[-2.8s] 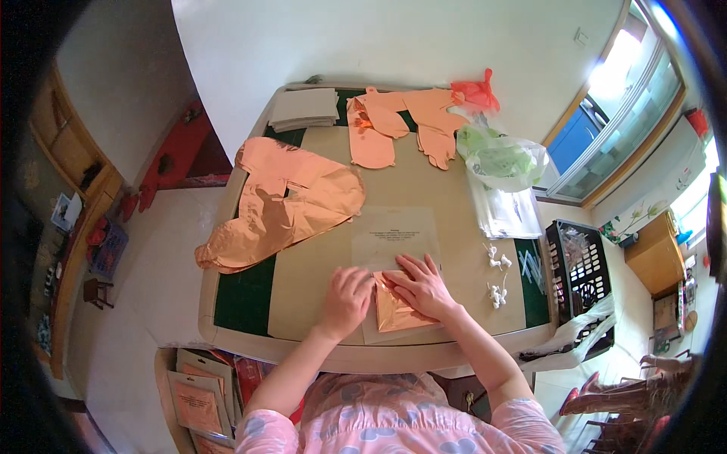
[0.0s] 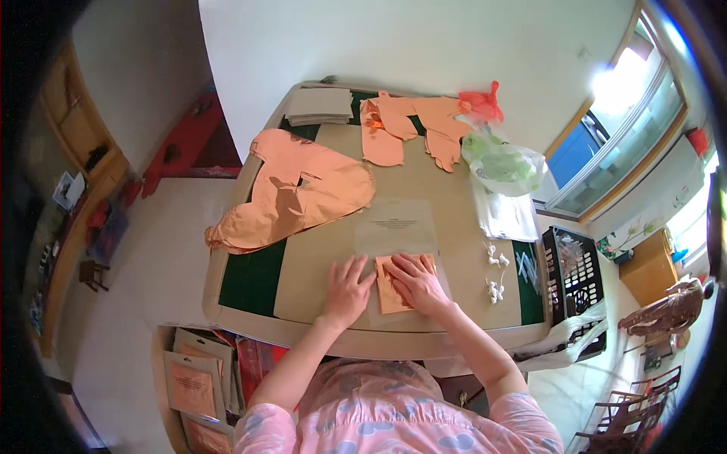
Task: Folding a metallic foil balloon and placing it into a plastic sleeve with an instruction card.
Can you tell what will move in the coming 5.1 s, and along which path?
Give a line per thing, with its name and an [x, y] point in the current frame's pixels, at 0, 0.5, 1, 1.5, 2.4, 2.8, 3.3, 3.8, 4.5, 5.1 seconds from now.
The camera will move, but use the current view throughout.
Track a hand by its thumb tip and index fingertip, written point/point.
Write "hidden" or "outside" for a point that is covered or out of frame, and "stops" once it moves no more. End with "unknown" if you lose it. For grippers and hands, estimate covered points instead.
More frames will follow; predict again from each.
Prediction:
folded rose-gold foil balloon: [406, 284] [408, 283] [404, 285] [401, 285] [406, 281] [405, 278] [408, 267] [411, 276] [408, 283] [409, 283]
clear plastic sleeve with printed text: [395, 229] [395, 229] [395, 229] [395, 229] [395, 229] [395, 229] [395, 229] [391, 243] [398, 249] [395, 249]
left hand: [366, 288]/[370, 275] [373, 289]/[376, 279] [386, 291]/[382, 267] [385, 293]/[382, 270] [383, 289]/[381, 268] [381, 281]/[381, 265] [373, 271]/[375, 256] [362, 264]/[385, 254] [380, 266]/[388, 260] [385, 274]/[389, 262]
right hand: [397, 282]/[389, 265] [394, 284]/[386, 267] [395, 284]/[391, 265] [408, 275]/[406, 259] [434, 333]/[415, 315] [410, 337]/[395, 322] [417, 300]/[403, 283] [428, 312]/[415, 291] [429, 316]/[415, 300] [424, 317]/[409, 300]

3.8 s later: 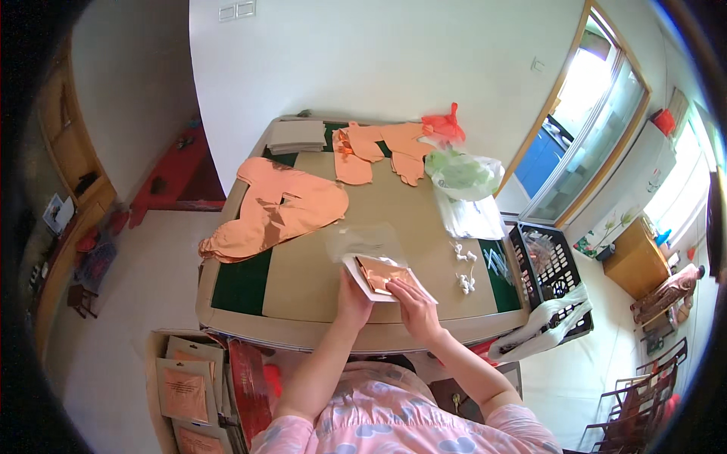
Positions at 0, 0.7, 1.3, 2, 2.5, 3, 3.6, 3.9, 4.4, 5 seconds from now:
folded rose-gold foil balloon: [385, 276] [383, 282] [384, 282] [380, 274] [379, 269] [368, 269] stops
grey backing card: [386, 279] [382, 283] [385, 285] [385, 280] [379, 274] [366, 274] stops
clear plastic sleeve with printed text: [363, 245] [371, 250] [368, 252] [383, 271] [377, 273] [367, 276] [367, 276] [369, 276] [371, 275] [372, 270]
left hand: [340, 268]/[360, 260] [357, 269]/[364, 265] [362, 277]/[365, 267] [386, 293]/[391, 282] [386, 301]/[393, 293] [386, 336]/[385, 329] [402, 339]/[399, 316] [393, 337]/[393, 316] [352, 296]/[354, 276] [356, 303]/[358, 279]
right hand: [403, 303]/[388, 283] [405, 307]/[389, 291] [400, 308]/[384, 292] [391, 308]/[380, 282] [387, 305]/[385, 295] [386, 310]/[384, 302] [407, 314]/[403, 298] [397, 313]/[393, 301] [389, 324]/[375, 302] [375, 323]/[365, 296]

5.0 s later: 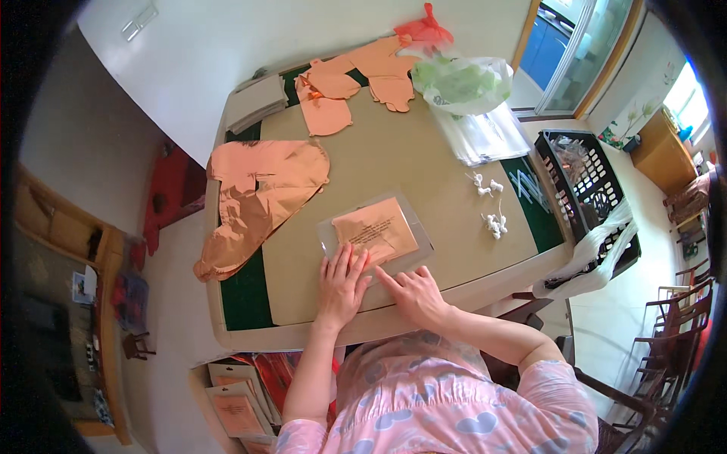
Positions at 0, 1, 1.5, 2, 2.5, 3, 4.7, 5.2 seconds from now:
folded rose-gold foil balloon: [375, 234] [379, 240] [377, 242] [380, 240] [379, 239] [377, 236] [389, 229] [391, 230]
grey backing card: [375, 238] [377, 239] [374, 241] [376, 240] [377, 238] [373, 236] [382, 226] [386, 226]
clear plastic sleeve with printed text: [375, 241] [376, 241] [373, 243] [376, 241] [377, 240] [373, 237] [383, 228] [387, 229]
thin plastic straw: hidden [526, 188] [437, 270] [447, 265] [423, 246] [414, 233] hidden hidden
left hand: [369, 278]/[364, 251] [401, 254]/[395, 226] [400, 254]/[393, 226] [403, 252]/[395, 224] [403, 250]/[394, 222] [401, 247]/[388, 217] [188, 340]/[182, 335] [171, 310]/[173, 307]
right hand: [397, 295]/[377, 270] [527, 197]/[533, 201] [461, 279]/[461, 277] [464, 274]/[469, 273] [433, 257]/[440, 259] [431, 249]/[440, 245] [444, 257]/[437, 251] [443, 264]/[441, 261]

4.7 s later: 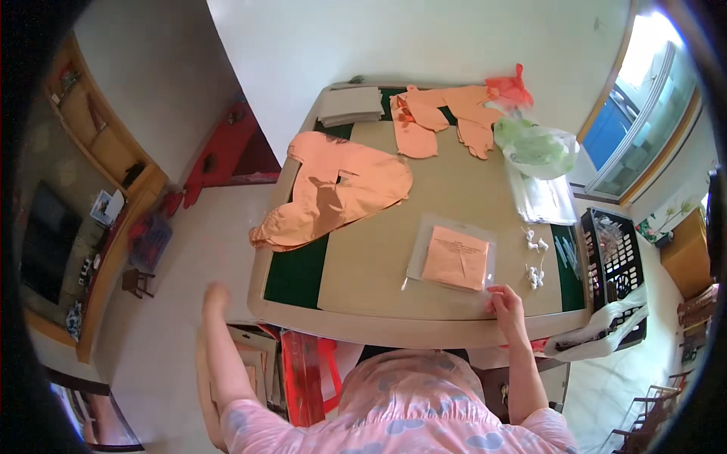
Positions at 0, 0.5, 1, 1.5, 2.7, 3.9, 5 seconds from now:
folded rose-gold foil balloon: [456, 258] [459, 258] [467, 263] [471, 271] [468, 277] [446, 268] [446, 268]
grey backing card: [451, 253] [457, 253] [465, 258] [469, 267] [464, 272] [446, 264] [446, 264]
clear plastic sleeve with printed text: [451, 255] [456, 256] [464, 261] [469, 269] [464, 273] [446, 264] [446, 264]
left hand: [220, 284]/[217, 277] [218, 250]/[221, 249] [243, 244]/[232, 237] [220, 248]/[214, 248] [428, 301]/[427, 294] [400, 294]/[409, 289] [431, 239]/[427, 210]
right hand: [492, 297]/[488, 290] [491, 302]/[491, 299] [488, 308]/[489, 301] [495, 313]/[497, 307] [500, 297]/[502, 287] [518, 397]/[523, 393] [494, 396]/[502, 384]

